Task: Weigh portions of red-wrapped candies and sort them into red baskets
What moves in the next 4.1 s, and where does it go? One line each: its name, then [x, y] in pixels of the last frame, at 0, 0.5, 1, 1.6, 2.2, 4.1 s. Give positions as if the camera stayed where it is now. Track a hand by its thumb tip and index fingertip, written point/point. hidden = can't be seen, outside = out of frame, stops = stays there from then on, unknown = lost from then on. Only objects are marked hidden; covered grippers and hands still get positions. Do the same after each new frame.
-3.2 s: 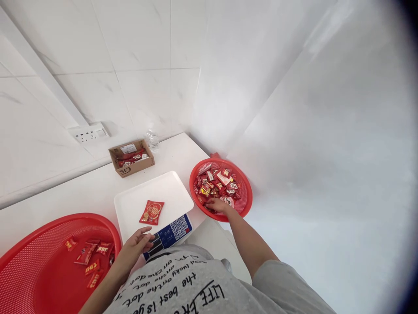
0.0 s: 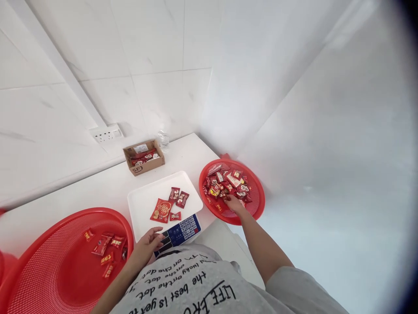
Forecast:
large red and gold candy packet: [161, 210] [161, 210] [161, 210] [161, 210] [161, 210] [150, 203]
bunch of small red-wrapped candies: [178, 199] [178, 199] [178, 199] [178, 199] [178, 199] [166, 205]
left hand: [164, 233]/[163, 229] [166, 233]/[164, 229] [165, 233]/[164, 229] [167, 234]/[165, 230] [164, 234]/[165, 228] [172, 211]/[174, 204]

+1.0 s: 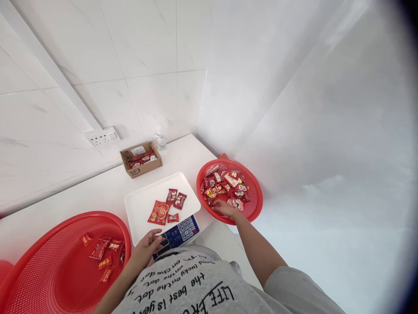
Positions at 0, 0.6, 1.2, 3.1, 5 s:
large red and gold candy packet: [159, 213] [159, 213] [159, 213] [147, 205] [157, 206]
bunch of small red-wrapped candies: [176, 201] [176, 201] [176, 201] [164, 207] [171, 202]
left hand: [162, 235]/[161, 232] [164, 237]/[162, 232] [161, 236]/[163, 230] [170, 213]/[172, 205] [178, 211]/[171, 198]
right hand: [211, 209]/[213, 206] [209, 199]/[209, 197] [205, 200]/[203, 196] [207, 212]/[208, 202] [207, 212]/[209, 202]

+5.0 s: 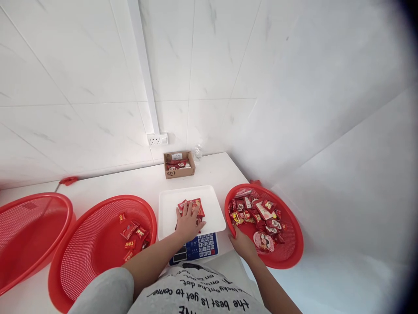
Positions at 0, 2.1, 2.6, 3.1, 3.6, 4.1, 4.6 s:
red perforated plastic basket: [103, 251] [103, 251] [103, 251] [103, 251] [111, 241] [116, 196] [116, 196]
red perforated plastic basket: [29, 238] [29, 238] [29, 238] [29, 238] [29, 238] [29, 238] outside
large red and gold candy packet: [184, 208] [185, 210] [194, 219] [189, 221] stops
left hand: [203, 221]/[198, 206] [197, 220]/[192, 205] [205, 224]/[205, 207] [174, 228]/[169, 211] [148, 257]/[153, 236] [113, 229]/[108, 218] [86, 232]/[76, 219]

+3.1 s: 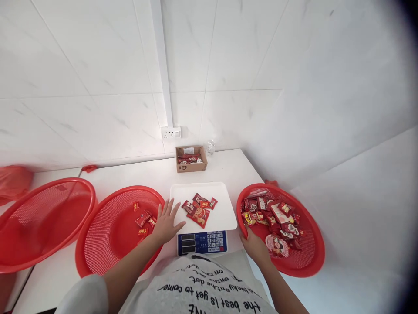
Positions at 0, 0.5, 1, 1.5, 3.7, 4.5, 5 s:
red perforated plastic basket: [122, 233] [126, 227] [130, 186] [130, 186] [63, 191] [47, 245] [47, 245]
red perforated plastic basket: [44, 223] [44, 223] [44, 223] [26, 228] [114, 239] [134, 199] [146, 174]
left hand: [184, 222]/[180, 204] [158, 246]/[163, 227] [127, 216]/[122, 205] [103, 216]/[95, 204] [80, 213]/[76, 218] unknown

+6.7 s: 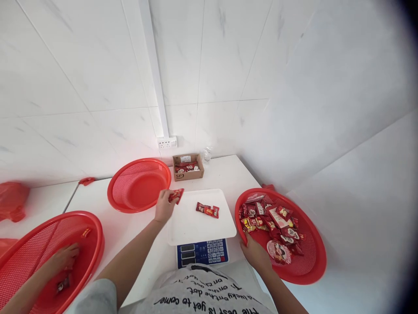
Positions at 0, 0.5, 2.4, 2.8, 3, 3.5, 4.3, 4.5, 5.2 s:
large red and gold candy packet: [176, 195] [152, 188] stops
left hand: [177, 198]/[175, 195] [197, 202]/[193, 191] [168, 211]/[167, 210] [181, 214]/[178, 213] [193, 225]/[189, 223] [209, 229]/[202, 226] [211, 235]/[205, 230] stops

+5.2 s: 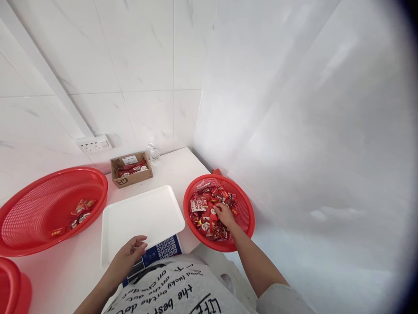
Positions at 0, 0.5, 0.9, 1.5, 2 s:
handful of red candy packets: [214, 212] [222, 201] [209, 199] [161, 216] [169, 217]
left hand: [148, 244]/[147, 239] [146, 239]/[146, 238] [148, 240]/[147, 238] [134, 241]/[137, 238] [161, 236]/[161, 217]
right hand: [215, 206]/[214, 207] [228, 195]/[227, 196] [213, 193]/[211, 193] [162, 206]/[164, 210] [170, 206]/[170, 210]

